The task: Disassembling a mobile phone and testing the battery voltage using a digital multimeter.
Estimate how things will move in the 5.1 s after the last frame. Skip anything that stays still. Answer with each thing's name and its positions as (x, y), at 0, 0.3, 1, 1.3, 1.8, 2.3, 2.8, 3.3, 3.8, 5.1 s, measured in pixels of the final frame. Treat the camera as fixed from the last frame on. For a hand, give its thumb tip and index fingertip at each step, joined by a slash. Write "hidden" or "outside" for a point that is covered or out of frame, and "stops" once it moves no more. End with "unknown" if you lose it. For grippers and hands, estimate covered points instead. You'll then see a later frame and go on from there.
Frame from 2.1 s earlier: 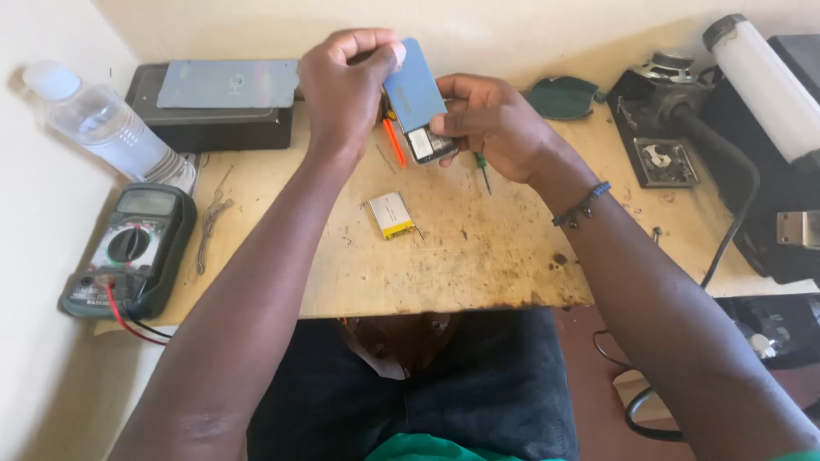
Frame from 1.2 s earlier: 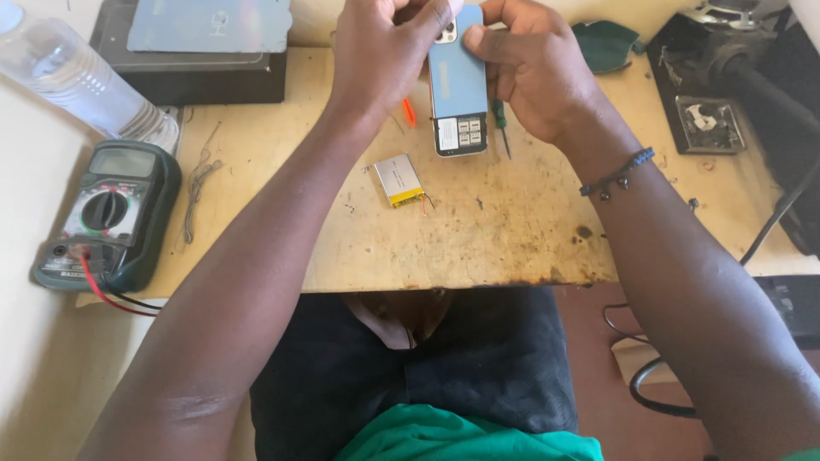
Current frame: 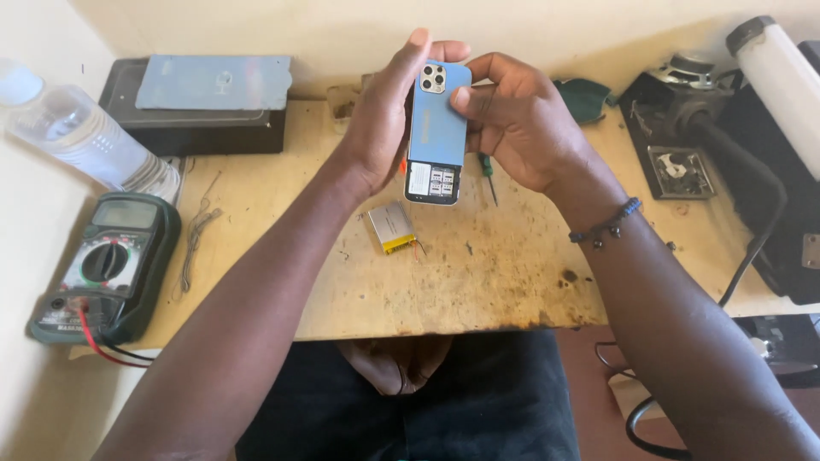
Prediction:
blue phone back cover: (438, 114) (440, 108) (420, 127) (419, 136) (422, 140) (412, 132) (466, 67) (434, 69) (412, 71) (421, 63)
silver phone housing with keypad: (436, 136) (439, 129) (423, 148) (422, 154) (425, 158) (420, 164) (422, 156) (368, 103) (360, 98) (399, 119)
phone circuit board with screen: hidden hidden hidden hidden hidden hidden (422, 165) (371, 113) (365, 109) (402, 130)
small black plastic frame: (433, 183) (437, 175) (426, 197) (427, 202) (429, 207) (423, 205) (425, 200) (392, 148) (385, 142) (413, 165)
left hand: (421, 37)/(470, 55) (420, 40)/(487, 85) (393, 67)/(439, 67) (397, 70)/(436, 82) (393, 74)/(452, 86) (389, 77)/(448, 91) (390, 60)/(421, 96) (294, 9)/(365, 23) (285, 7)/(358, 20) (333, 20)/(406, 44)
right hand: (455, 95)/(455, 83) (448, 95)/(451, 62) (429, 173)/(414, 92) (424, 180)/(417, 107) (424, 177)/(419, 115) (428, 165)/(419, 135) (524, 56)/(504, 66) (467, 69)/(465, 73) (442, 66)/(445, 78) (426, 141)/(429, 137)

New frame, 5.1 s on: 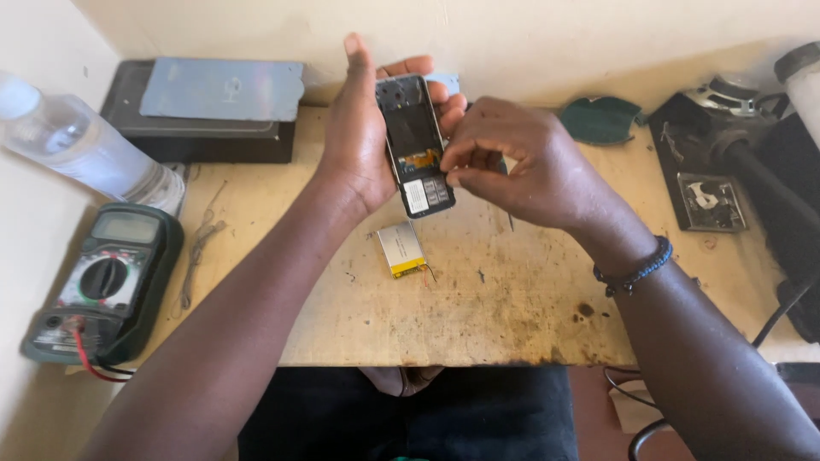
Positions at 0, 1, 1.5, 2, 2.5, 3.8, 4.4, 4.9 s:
silver phone housing with keypad: (414, 145) (402, 118) (400, 115) (410, 124) (399, 97) (368, 95) (374, 100) (404, 110)
phone circuit board with screen: (416, 156) (409, 129) (409, 127) (418, 132) (407, 109) (372, 105) (378, 109) (405, 117)
small black plastic frame: (427, 195) (427, 164) (430, 161) (441, 170) (429, 149) (389, 146) (393, 148) (412, 158)
thin metal pin: hidden hidden hidden hidden (403, 185) hidden (429, 186) (470, 128)
left hand: (348, 39)/(426, 64) (417, 99)/(408, 47) (413, 107)/(409, 46) (423, 106)/(414, 52) (398, 102)/(400, 25) (353, 53)/(368, 32) (357, 62)/(374, 42) (382, 52)/(413, 72)
right hand: (442, 174)/(447, 171) (420, 191)/(441, 174) (436, 183)/(445, 172) (463, 153)/(460, 147) (495, 167)/(513, 168) (419, 202)/(405, 184) (433, 188)/(426, 170) (472, 124)/(490, 109)

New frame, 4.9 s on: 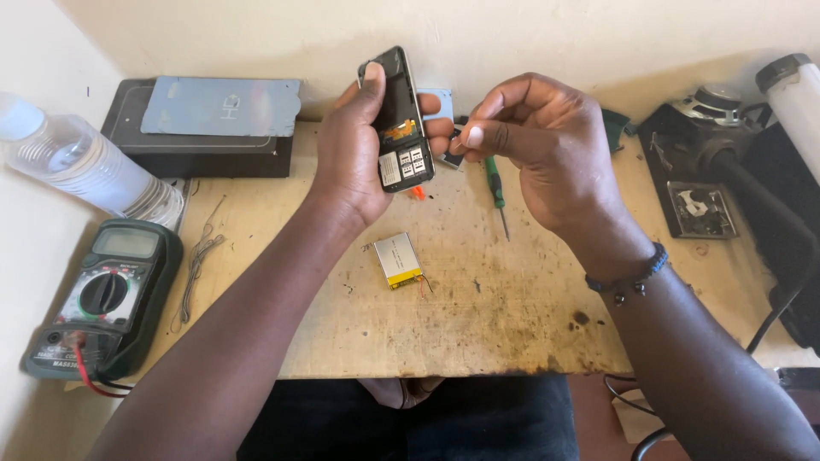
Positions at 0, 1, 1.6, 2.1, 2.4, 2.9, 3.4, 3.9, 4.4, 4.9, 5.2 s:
silver phone housing with keypad: (397, 120) (403, 127) (411, 131) (396, 115) (387, 93) (397, 90) (399, 89) (341, 63) (315, 56) (405, 105) (431, 130)
phone circuit board with screen: (398, 127) (406, 135) (410, 139) (399, 125) (392, 104) (403, 103) (405, 104) (351, 76) (325, 69) (406, 116) (431, 138)
small black plastic frame: (406, 166) (414, 177) (413, 182) (413, 164) (410, 144) (423, 141) (424, 143) (460, 83) (419, 96) hidden hidden
thin metal pin: (460, 136) (442, 149) (436, 156) (458, 122) hidden hidden hidden hidden hidden hidden hidden
left hand: (374, 65)/(405, 84) (381, 76)/(410, 103) (391, 78)/(417, 119) (366, 64)/(388, 86) (339, 48)/(406, 53) (354, 59)/(408, 61) (350, 59)/(414, 64) (289, 32)/(346, 14) (253, 14)/(328, 12) (357, 44)/(429, 59) (399, 74)/(450, 85)
right hand: (463, 133)/(479, 118) (447, 146)/(465, 149) (448, 144)/(464, 146) (481, 115)/(464, 111) (475, 129)/(451, 129) (413, 174)/(447, 142) (406, 170)/(444, 147) (469, 94)/(471, 89) (466, 106)/(429, 82) (471, 96)/(462, 97) (466, 117)/(463, 119)

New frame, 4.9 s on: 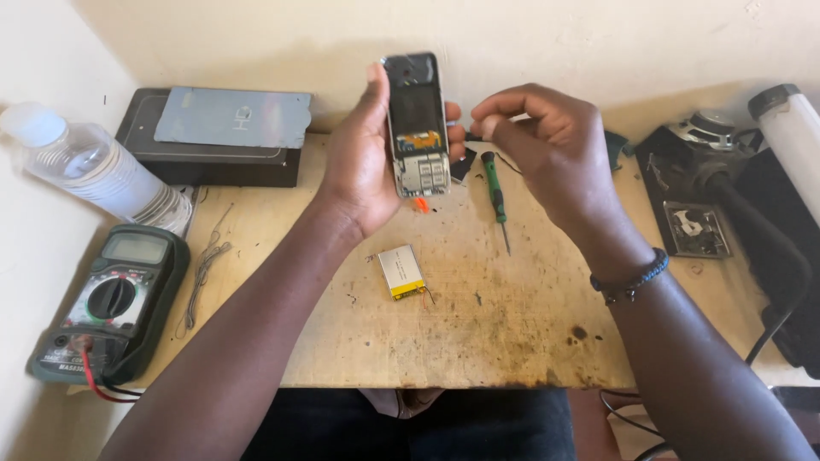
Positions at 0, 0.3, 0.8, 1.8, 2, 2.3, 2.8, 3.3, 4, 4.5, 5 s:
silver phone housing with keypad: (416, 124) (440, 149) (449, 147) (441, 136) (445, 140) (449, 144) (450, 143) (447, 143) (407, 119) (396, 79) (378, 202)
phone circuit board with screen: (418, 134) (440, 156) (448, 154) (448, 145) (452, 146) (457, 149) (465, 144) (486, 141) (513, 124) (525, 118) (531, 130)
left hand: (374, 67)/(441, 81) (412, 95)/(460, 106) (420, 95)/(462, 118) (429, 89)/(467, 105) (444, 92)/(460, 119) (456, 105)/(471, 86) (456, 104)/(470, 92) (448, 99)/(463, 95) (399, 83)/(415, 72) (353, 55)/(364, 56) (364, 199)/(327, 164)
right hand: (481, 118)/(472, 119) (476, 138)/(473, 140) (464, 173)/(462, 171) (461, 134)/(467, 133) (455, 134)/(465, 127) (455, 137)/(460, 119) (474, 132)/(469, 105) (508, 124)/(482, 111) (540, 106)/(527, 100) (554, 101)/(536, 94) (559, 117)/(546, 105)

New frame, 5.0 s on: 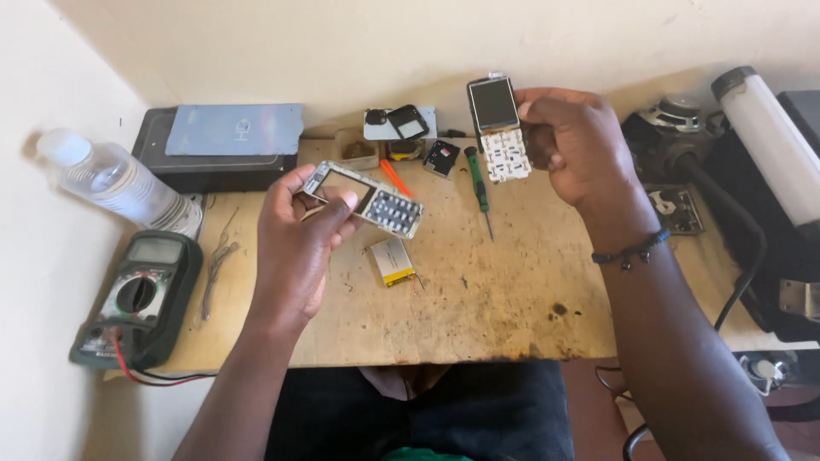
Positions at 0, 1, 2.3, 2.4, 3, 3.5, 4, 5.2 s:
silver phone housing with keypad: (363, 200) (398, 222) (403, 189) (404, 188) (416, 170) (401, 166) stops
phone circuit board with screen: (498, 127) (458, 187) (495, 203) (492, 204) (432, 195) (430, 214) (461, 222) (451, 223)
silver and yellow battery: (392, 261) (392, 261) (392, 261) (392, 261) (392, 261) (404, 250) (379, 243) hidden
orange plastic pry tool: (395, 178) (395, 178) (420, 172) (422, 171) (402, 157) stops
left hand: (349, 197)/(317, 168) (396, 208)/(395, 194) (394, 181)/(404, 182) (402, 177)/(414, 175) (412, 199)/(410, 199) (398, 244)/(391, 229) (373, 250)/(365, 228) (446, 254)/(449, 210)
right hand: (521, 114)/(511, 103) (469, 168)/(451, 161) (504, 186)/(486, 188) (500, 187)/(486, 189) (465, 206)/(469, 214) (456, 240)/(450, 241) (477, 236)/(478, 193) (505, 214)/(483, 206)

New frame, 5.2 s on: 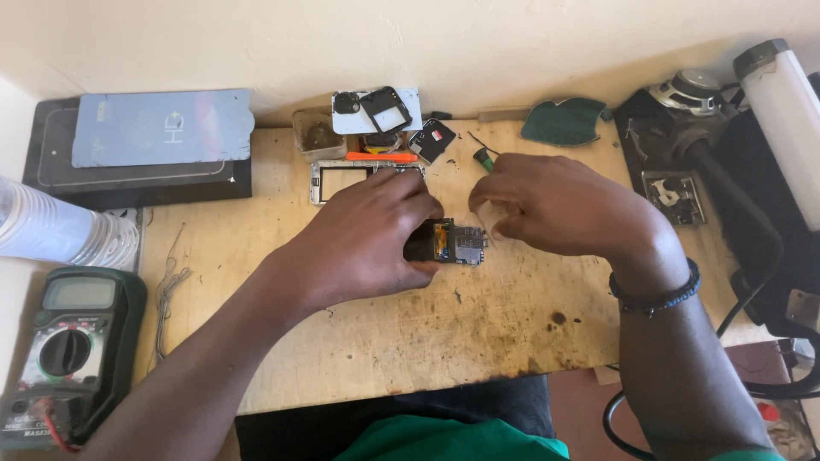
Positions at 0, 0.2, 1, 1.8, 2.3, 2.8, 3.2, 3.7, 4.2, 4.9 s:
phone circuit board with screen: (442, 241) (443, 234) (439, 195) (450, 180) (438, 226) (453, 231) (447, 240) stops
silver and yellow battery: hidden hidden (346, 268) (350, 271) (363, 268) (389, 246) (382, 263) (377, 275) (371, 264) (371, 264)
left hand: (437, 275)/(438, 220) (447, 269)/(438, 212) (426, 219)/(440, 162) (357, 290)/(348, 257) (378, 277)/(366, 258) (405, 251)/(401, 233) (395, 236)/(390, 234) (395, 210)/(384, 237) (399, 185)/(383, 205) (106, 298)/(6, 288)
right hand: (501, 224)/(475, 211) (480, 237)/(463, 207) (438, 244)/(425, 175) (458, 218)/(442, 166) (450, 255)/(430, 199) (462, 258)/(465, 215) (438, 244)/(444, 205) (380, 188)/(379, 188) (382, 155)/(370, 165) (100, 280)/(95, 295)

